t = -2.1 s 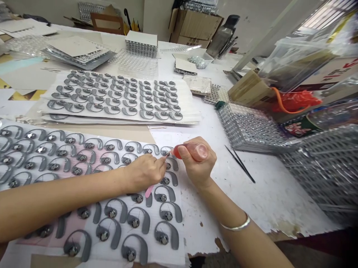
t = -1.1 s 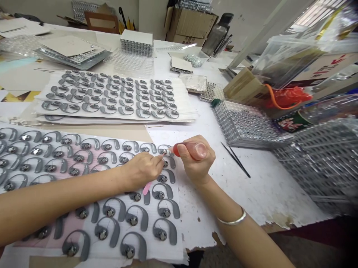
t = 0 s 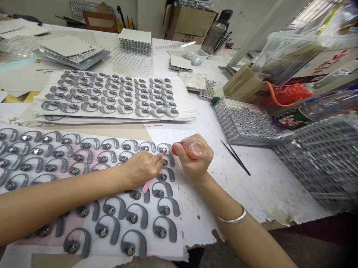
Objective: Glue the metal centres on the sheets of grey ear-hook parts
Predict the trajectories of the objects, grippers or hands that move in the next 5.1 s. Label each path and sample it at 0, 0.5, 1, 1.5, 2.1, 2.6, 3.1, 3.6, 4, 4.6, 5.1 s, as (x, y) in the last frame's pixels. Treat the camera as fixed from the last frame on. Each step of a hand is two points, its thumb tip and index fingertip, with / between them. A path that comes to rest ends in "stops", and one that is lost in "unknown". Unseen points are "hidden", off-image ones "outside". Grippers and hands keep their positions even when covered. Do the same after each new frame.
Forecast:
red glue squeeze bottle: (189, 150) (188, 150) (189, 153) (190, 151) (189, 153) (191, 153) (189, 153) (187, 153) (186, 153) (223, 137) (219, 138)
pink tweezers: (150, 178) (150, 176) (149, 168) (148, 168) (147, 161) (146, 161) (147, 160) (146, 158) (146, 158) (143, 157) (146, 188)
left hand: (159, 161)/(160, 161) (159, 162)/(159, 162) (154, 161)/(160, 161) (154, 162)/(161, 160) (156, 158)/(160, 160) (157, 157)/(161, 159) (157, 157)/(161, 160) (157, 156)/(160, 158) (157, 156)/(160, 159) (155, 156)/(160, 152) (156, 178)/(164, 177)
right hand: (176, 144)/(177, 150) (176, 145)/(179, 151) (176, 147)/(179, 150) (177, 146)/(180, 150) (174, 148)/(178, 153) (178, 147)/(179, 152) (177, 147)/(178, 152) (174, 148)/(176, 153) (173, 147)/(176, 152) (240, 125)/(227, 130) (223, 128)/(217, 132)

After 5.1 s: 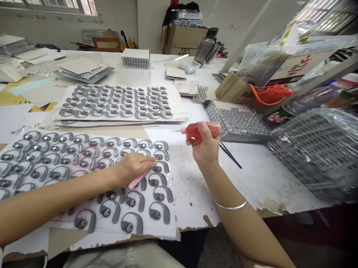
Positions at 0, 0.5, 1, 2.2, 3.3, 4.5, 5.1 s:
red glue squeeze bottle: (200, 130) (178, 146) (174, 147) (175, 148) (177, 148) (174, 153) (174, 153)
pink tweezers: (143, 175) (146, 182) (146, 184) (146, 183) (145, 183) (145, 183) (143, 177)
right hand: (201, 122)/(200, 127) (169, 141)/(174, 146) (163, 144)/(169, 148) (164, 143)/(169, 148) (166, 144)/(172, 147) (162, 150)/(168, 150) (162, 150)/(168, 151)

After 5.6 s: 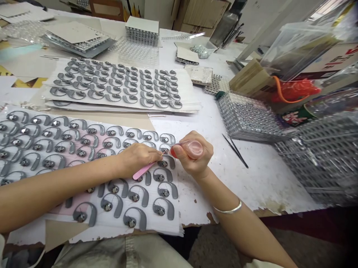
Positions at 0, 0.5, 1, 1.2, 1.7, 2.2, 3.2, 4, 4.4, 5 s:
red glue squeeze bottle: (187, 150) (189, 150) (188, 150) (187, 149) (198, 145) (194, 144) (209, 138) (212, 133) (208, 132) (224, 139)
pink tweezers: (147, 168) (146, 167) (146, 165) (146, 164) (146, 165) (146, 169) (146, 169) (121, 194) (111, 187) (138, 191)
left hand: (158, 163)/(162, 160) (158, 162)/(162, 160) (157, 161)/(162, 160) (156, 161)/(162, 161) (157, 162)/(162, 160) (158, 162)/(164, 160) (158, 163)/(163, 161) (135, 176)/(148, 174) (118, 168)/(138, 169) (148, 184)/(160, 181)
right hand: (173, 145)/(180, 147) (175, 145)/(181, 148) (175, 146)/(181, 147) (175, 145)/(181, 146) (186, 139)/(191, 143) (181, 140)/(187, 143) (212, 126)/(207, 138) (223, 120)/(215, 130) (218, 119)/(216, 129) (238, 122)/(226, 138)

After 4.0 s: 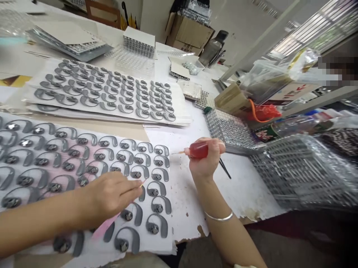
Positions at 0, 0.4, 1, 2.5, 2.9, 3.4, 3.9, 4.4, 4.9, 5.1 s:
red glue squeeze bottle: (204, 150) (199, 147) (215, 159) (180, 177) (180, 178) (180, 177) (181, 177) (180, 180) (181, 181) (186, 181)
pink tweezers: (115, 217) (104, 208) (133, 210) (140, 214) (140, 215) (141, 211) (141, 211) (141, 210) stops
left hand: (130, 194)/(144, 192) (111, 185)/(134, 186) (143, 202)/(155, 198) (151, 194)/(154, 192) (150, 193)/(154, 192) (152, 196)/(151, 194) (152, 198)/(150, 195) (151, 197)/(150, 195) stops
right hand: (213, 139)/(206, 147) (208, 136)/(206, 144) (228, 147)/(217, 157) (169, 170)/(174, 175) (168, 171)/(173, 177) (169, 169)/(173, 177) (170, 169)/(175, 176) (167, 172)/(174, 180) (168, 172)/(175, 180) (173, 172)/(178, 179)

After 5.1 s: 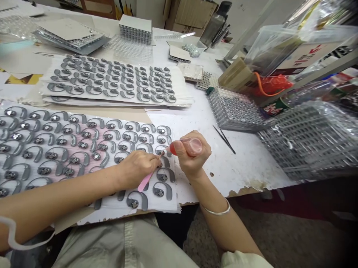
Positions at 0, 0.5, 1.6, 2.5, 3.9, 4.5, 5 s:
red glue squeeze bottle: (186, 147) (183, 146) (182, 148) (202, 152) (188, 159) (187, 160) (185, 161)
pink tweezers: (148, 177) (149, 177) (148, 175) (146, 156) (148, 153) stops
left hand: (155, 167)/(157, 166) (154, 165)/(156, 166) (154, 166)/(156, 166) (154, 157)/(159, 159) stops
right hand: (174, 140)/(179, 147) (172, 140)/(178, 147) (170, 144)/(177, 149) (206, 145)/(204, 141) (183, 152)/(182, 157) (180, 154)/(180, 156) (177, 156)/(179, 157)

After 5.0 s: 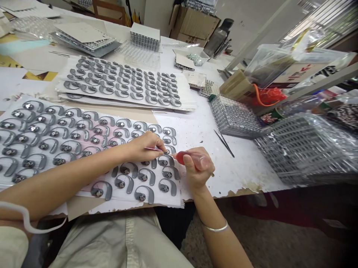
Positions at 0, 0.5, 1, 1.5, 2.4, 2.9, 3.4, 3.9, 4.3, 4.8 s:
red glue squeeze bottle: (191, 159) (191, 159) (199, 162) (199, 164) (199, 168) (187, 167) (186, 166) (187, 166) stops
pink tweezers: (155, 150) (154, 149) (154, 150) (143, 161) (151, 192) stops
left hand: (161, 153)/(166, 155) (161, 154)/(166, 156) (161, 154)/(166, 156) (158, 159)/(161, 157) (158, 179)/(162, 178) stops
right hand: (184, 154)/(185, 156) (182, 155)/(183, 156) (194, 155)/(192, 157) unknown

